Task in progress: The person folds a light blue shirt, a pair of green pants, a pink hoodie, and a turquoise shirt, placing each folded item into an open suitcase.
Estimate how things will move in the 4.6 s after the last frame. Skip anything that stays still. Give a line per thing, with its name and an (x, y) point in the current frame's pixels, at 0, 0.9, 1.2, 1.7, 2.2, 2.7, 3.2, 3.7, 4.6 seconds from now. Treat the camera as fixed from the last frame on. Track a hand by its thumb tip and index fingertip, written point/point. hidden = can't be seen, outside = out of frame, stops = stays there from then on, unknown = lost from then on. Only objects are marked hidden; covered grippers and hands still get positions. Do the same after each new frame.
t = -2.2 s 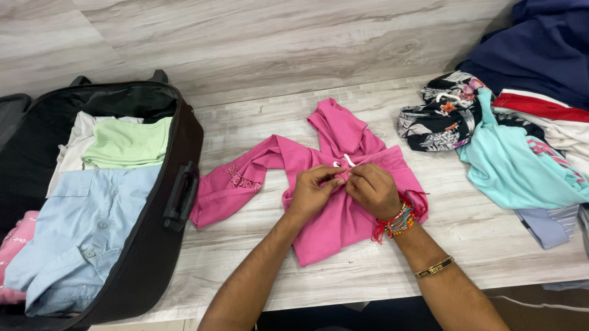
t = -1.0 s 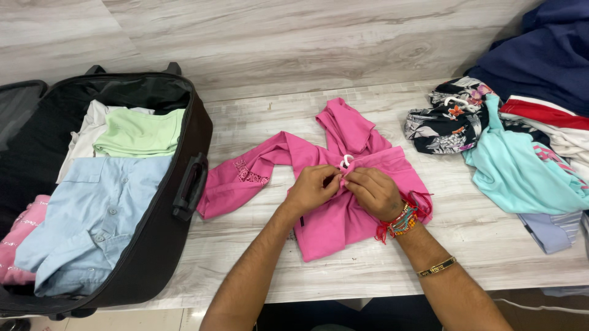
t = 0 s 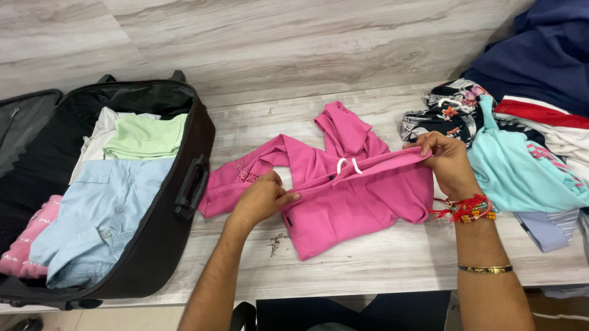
pink drawstring pants: (339, 191) (350, 192) (354, 194) (329, 177) (329, 182) (332, 179) (349, 196) (347, 196) (330, 187)
left hand: (299, 198)/(284, 200) (341, 191)/(321, 175) (343, 189)/(344, 179) (348, 221)/(353, 214) (348, 226)/(354, 219) (338, 220)/(346, 210) (338, 203)/(338, 197) (313, 176)/(304, 162) (288, 189)/(280, 189)
right hand: (416, 163)/(424, 156) (398, 180)/(387, 164) (372, 173)/(367, 162) (348, 182)/(364, 183) (363, 165)/(360, 152) (378, 172)/(379, 162) (413, 144)/(418, 142) (416, 128)/(419, 124) (390, 187)/(389, 160)

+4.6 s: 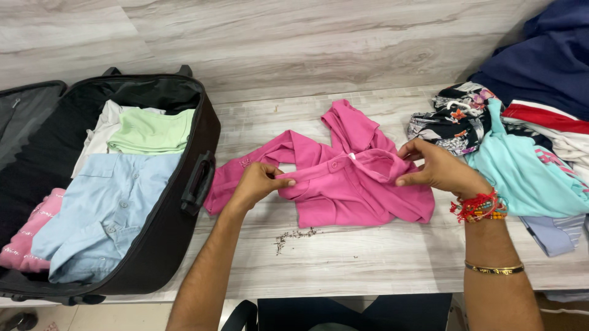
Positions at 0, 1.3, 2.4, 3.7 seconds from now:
pink drawstring pants: (336, 182) (349, 167) (341, 141) (474, 124)
left hand: (293, 183)/(285, 183) (362, 129)/(362, 141) (399, 166)/(367, 119) (347, 142)/(331, 126)
right hand: (397, 184)/(396, 157) (370, 134)/(374, 125) (387, 131)/(397, 121) outside

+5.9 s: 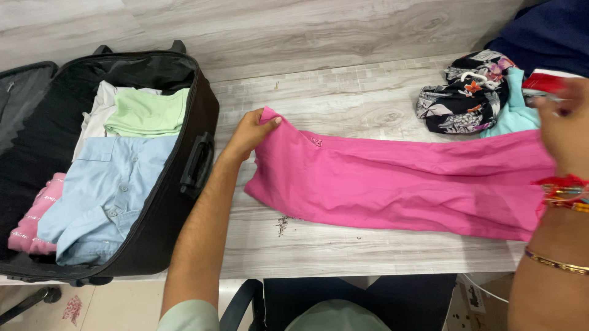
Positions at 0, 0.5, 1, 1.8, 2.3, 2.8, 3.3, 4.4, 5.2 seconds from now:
pink drawstring pants: (405, 184) (395, 186) (401, 180) (373, 190) (403, 192) (406, 189) (482, 176) (431, 181) (354, 187)
left hand: (280, 121)/(280, 122) (266, 146)/(265, 143) (283, 141)/(261, 143) (217, 127)/(200, 126) (226, 149)/(211, 137) (222, 153)/(208, 124) (484, 132)/(476, 68) (327, 152)/(325, 155) (306, 160)/(307, 166)
right hand: (528, 99)/(548, 80) (370, 164)/(372, 155) (381, 142)/(394, 140) (340, 150)/(347, 136) (416, 174)/(423, 169) (422, 146)/(434, 127) (540, 131)/(485, 123) (528, 196)/(552, 202) (365, 183)/(387, 170)

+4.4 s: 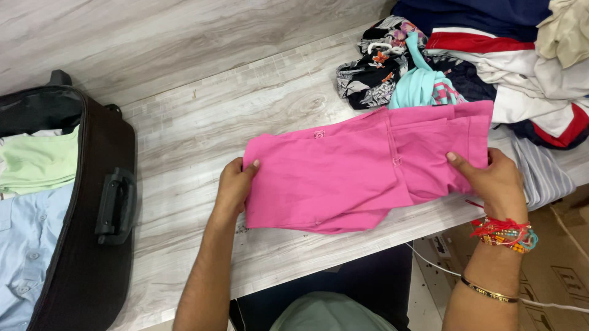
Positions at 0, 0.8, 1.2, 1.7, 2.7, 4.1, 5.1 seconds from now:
pink drawstring pants: (364, 165) (286, 195) (305, 195) (298, 197) (155, 186) outside (35, 194)
turquoise printed t-shirt: (423, 86) (423, 86) (423, 86) (423, 86) hidden hidden (454, 96)
left hand: (258, 162)/(258, 164) (235, 178)/(242, 181) (278, 182)/(272, 197) (262, 185)/(243, 185) (84, 241)/(76, 212) (60, 220)/(56, 195) (419, 157)/(427, 109)
right hand: (449, 159)/(472, 158) (288, 193)/(308, 174) (341, 175)/(361, 158) (348, 182)/(378, 169) (202, 138)/(203, 116) (47, 177)/(12, 150) (449, 136)/(462, 122)

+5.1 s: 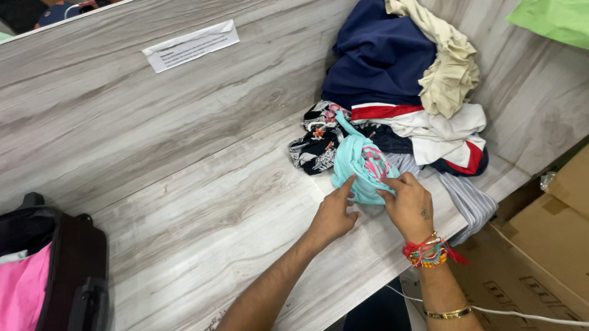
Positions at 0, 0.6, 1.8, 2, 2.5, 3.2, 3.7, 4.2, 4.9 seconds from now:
turquoise printed t-shirt: (363, 167) (258, 246) (287, 244) (282, 264) (268, 235) (250, 252) (247, 259) (265, 255) (220, 252)
left hand: (361, 216)/(354, 177) (198, 243)/(180, 228) (250, 282)/(250, 269) (210, 295)/(220, 282) (205, 219)/(194, 205) outside outside (245, 240)/(241, 226) (179, 245)/(155, 230)
right hand: (377, 194)/(382, 181) (305, 218)/(307, 204) (317, 240)/(314, 233) (330, 248)/(328, 242) (303, 183)/(305, 166) (284, 232)/(280, 207) (336, 280)/(338, 271) (305, 253)/(309, 228) (288, 187)/(288, 167)

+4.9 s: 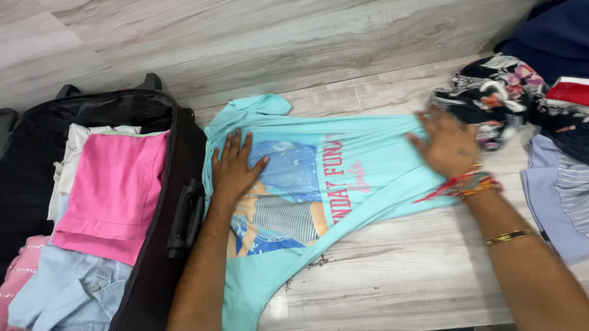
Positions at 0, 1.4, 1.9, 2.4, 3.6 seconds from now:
turquoise printed t-shirt: (308, 184) (336, 210) (348, 182) (340, 179) (347, 180)
left hand: (267, 159)/(247, 133) (404, 230)/(387, 185) (279, 132)/(263, 110) (320, 184)/(306, 158) (236, 303)/(244, 284)
right hand: (409, 139)/(420, 114) (415, 161)/(423, 131) (431, 122)/(438, 93) (412, 180)/(409, 155) (480, 208)/(478, 202)

